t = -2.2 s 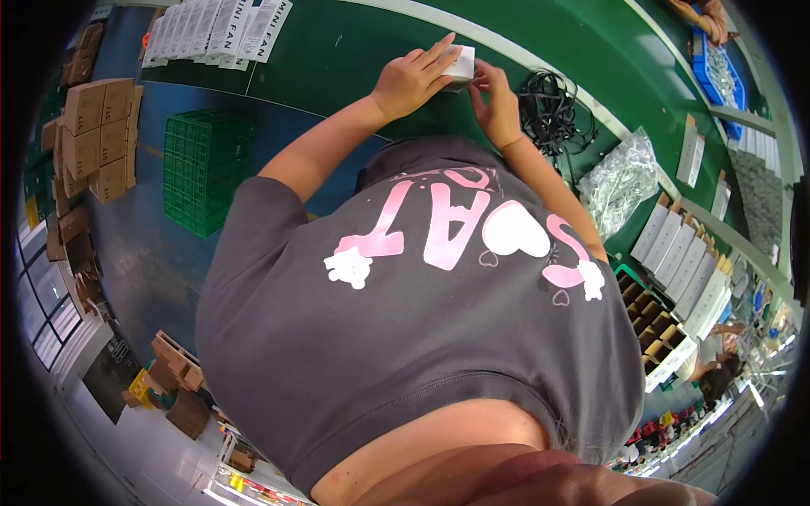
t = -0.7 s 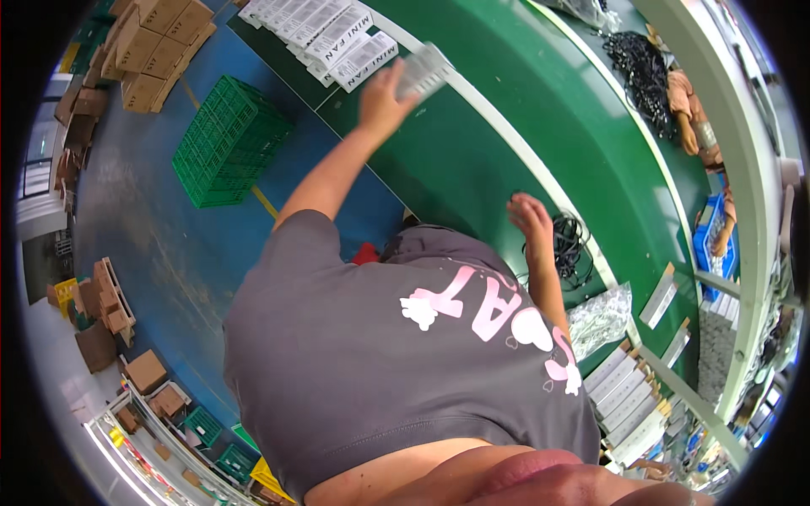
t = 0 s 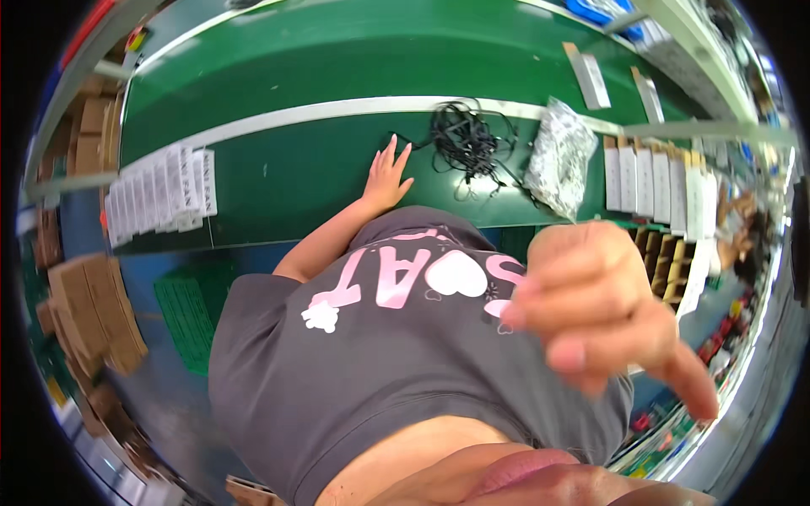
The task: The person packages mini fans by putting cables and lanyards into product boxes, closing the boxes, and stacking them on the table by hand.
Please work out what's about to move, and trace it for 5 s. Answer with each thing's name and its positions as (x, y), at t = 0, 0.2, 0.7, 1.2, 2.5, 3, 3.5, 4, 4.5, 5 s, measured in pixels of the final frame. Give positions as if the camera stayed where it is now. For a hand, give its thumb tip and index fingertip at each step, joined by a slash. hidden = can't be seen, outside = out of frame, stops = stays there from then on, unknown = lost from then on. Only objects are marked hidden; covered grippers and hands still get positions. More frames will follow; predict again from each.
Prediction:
white mini fan box: (589, 78) (589, 78) (597, 82) (566, 69) (400, 137) stops
black lanyard: hidden hidden (431, 157) (398, 127) (439, 171) (505, 149) (500, 164) (453, 157) (464, 191) (493, 144)
coiled white cable: hidden hidden hidden hidden hidden hidden hidden hidden (566, 176) (510, 176)
left hand: (410, 180)/(407, 145) (414, 187)/(417, 153) (427, 160)/(417, 158) (309, 134)/(301, 140) (432, 174)/(416, 171) (438, 150)/(435, 169) (491, 186)/(485, 160) (456, 159)/(447, 170) (478, 196)/(468, 202) (489, 165)/(485, 127)
right hand: (586, 337)/(720, 342) (607, 387)/(706, 431) (587, 95)/(601, 86) (560, 80)/(575, 79) (444, 177)/(438, 174) (565, 147)/(564, 142) (500, 192)/(493, 172) (564, 175)/(564, 172) (567, 173)/(572, 172) (518, 177)/(506, 152)

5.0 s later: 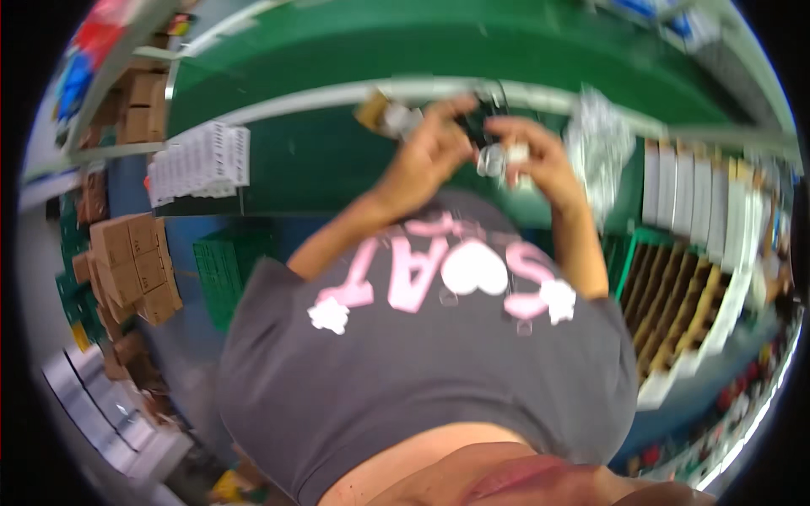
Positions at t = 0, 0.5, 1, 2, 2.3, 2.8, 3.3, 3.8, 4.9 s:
white mini fan box: (391, 118) (391, 118) (391, 118) (391, 118) (411, 117) (410, 121) (411, 120) (414, 130) (421, 120)
black lanyard: (475, 124) (468, 172) (450, 126) (447, 106) (412, 115) (407, 120) hidden hidden hidden
coiled white cable: (499, 161) (463, 173) (454, 123) (442, 104) (405, 114) hidden hidden hidden hidden
left hand: (468, 146)/(469, 107) (459, 173)/(449, 173) (458, 159)/(453, 165) (383, 100)/(349, 81) (402, 105)/(405, 91) (406, 119)/(394, 109) (396, 110)/(399, 94) (398, 137)/(412, 121) (421, 151)/(413, 105)
right hand: (507, 162)/(497, 135) (469, 173)/(465, 161) (463, 139)/(460, 129) (450, 111)/(449, 93) (421, 117)/(414, 101) (424, 123)/(414, 118) (443, 139)/(436, 114) (433, 144)/(433, 123) (441, 146)/(431, 126)

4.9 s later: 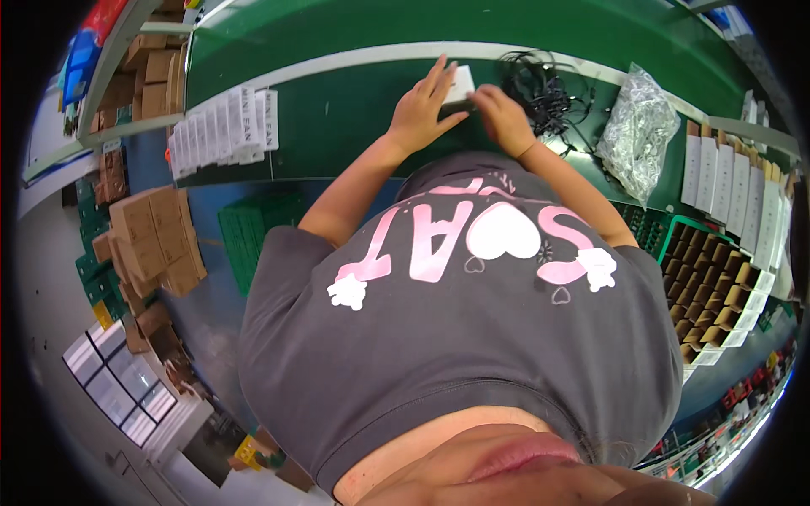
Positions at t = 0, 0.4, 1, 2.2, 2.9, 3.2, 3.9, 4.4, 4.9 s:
white mini fan box: (457, 86) (434, 93) (335, 105) hidden hidden hidden hidden hidden hidden
left hand: (460, 118)/(449, 70) (451, 123)/(410, 83) (337, 121)/(308, 102) (125, 36)/(114, 20) unknown
right hand: (479, 113)/(469, 91) (440, 111)/(451, 77) (462, 137)/(460, 136) (460, 129)/(465, 141) (467, 140)/(467, 144) (465, 140)/(465, 145) (498, 118)/(496, 120) (540, 128)/(556, 107) (543, 131)/(561, 110)

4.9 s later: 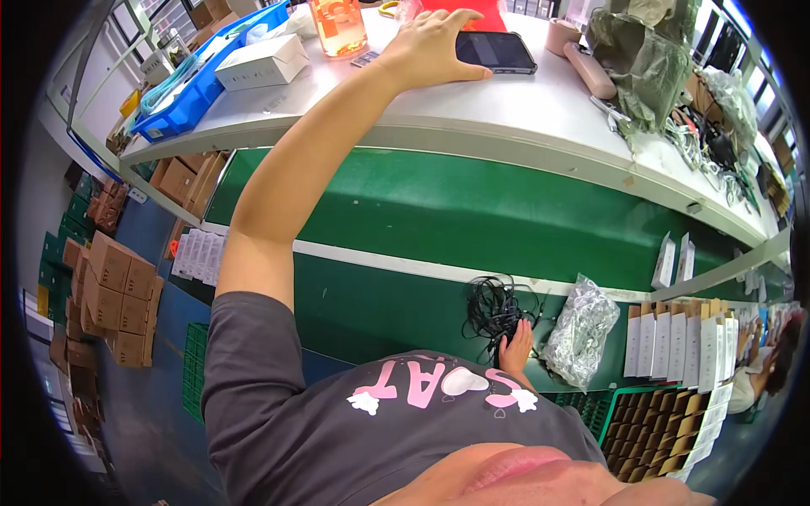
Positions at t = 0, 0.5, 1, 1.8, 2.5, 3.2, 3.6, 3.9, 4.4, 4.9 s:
white mini fan box: (663, 262) (663, 262) (663, 262) (656, 255) (605, 254) (605, 254) (548, 247) (501, 232) (462, 223) (391, 298)
white mini fan box: (685, 259) (685, 259) (685, 259) (685, 259) (681, 258) (638, 246) (586, 243) (532, 232) (497, 236) (427, 299)
left hand: (484, 74)/(472, 17) (492, 70)/(477, 14) (480, 65)/(469, 14) (533, 129)/(533, 73) (532, 131)/(507, 66) (520, 128)/(501, 73) (542, 265)/(547, 228) (508, 228)/(495, 226) (473, 247)/(445, 214) (406, 318)/(368, 294)

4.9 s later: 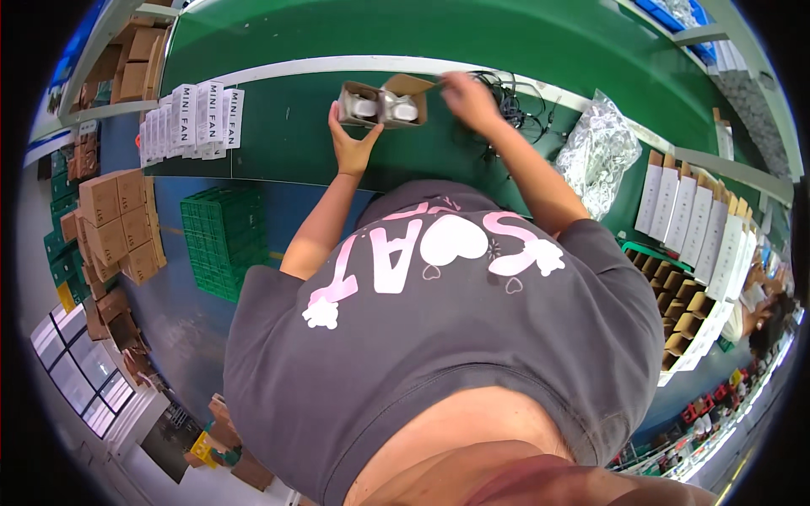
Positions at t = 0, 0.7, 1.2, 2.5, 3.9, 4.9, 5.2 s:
white mini fan box: (359, 105) (346, 102) (335, 106) (335, 106) (335, 106) (359, 105) (363, 108)
white mini fan box: (405, 102) (382, 109) (375, 115) stops
black lanyard: hidden hidden (530, 95) (486, 181) (492, 154) (356, 103) (331, 98)
coiled white cable: hidden hidden hidden (602, 157) (500, 180) (352, 106) (326, 101)
left hand: (382, 126)/(334, 105) (375, 127)/(347, 113) (342, 144)/(343, 134) (500, 187)/(485, 188) (479, 159)/(470, 154) (329, 85)/(321, 68) (349, 102)/(362, 88)
right hand: (450, 96)/(444, 81) (413, 106)/(407, 90) (538, 91)/(543, 90) (601, 159)/(600, 154) (493, 158)/(493, 151) (367, 105)/(371, 85) (339, 99)/(341, 83)

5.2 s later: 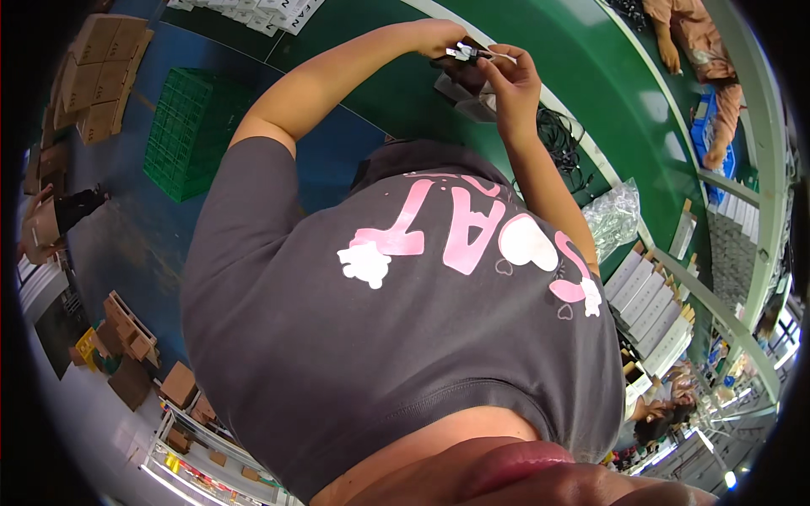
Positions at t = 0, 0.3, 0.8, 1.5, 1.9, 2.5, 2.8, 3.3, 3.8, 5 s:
white mini fan box: (456, 76) (461, 71) (470, 77) (417, 79) (423, 83) (423, 82) (425, 81) (420, 80) outside outside
left hand: (453, 63)/(470, 59) (459, 59)/(460, 56) (478, 66)/(490, 64) (414, 65)/(414, 58) (417, 70)/(427, 59) (411, 89)/(423, 77) (425, 98)/(432, 76) (426, 114)/(396, 58) outside (545, 65)/(563, 33)
right hand: (482, 62)/(490, 49) (476, 75)/(474, 65) (477, 96)/(479, 81) (457, 119)/(457, 98) (439, 113)/(435, 91) (443, 102)/(449, 74) (444, 102)/(450, 74) (453, 115)/(438, 97) (598, 121)/(607, 108) (724, 185)/(720, 181)

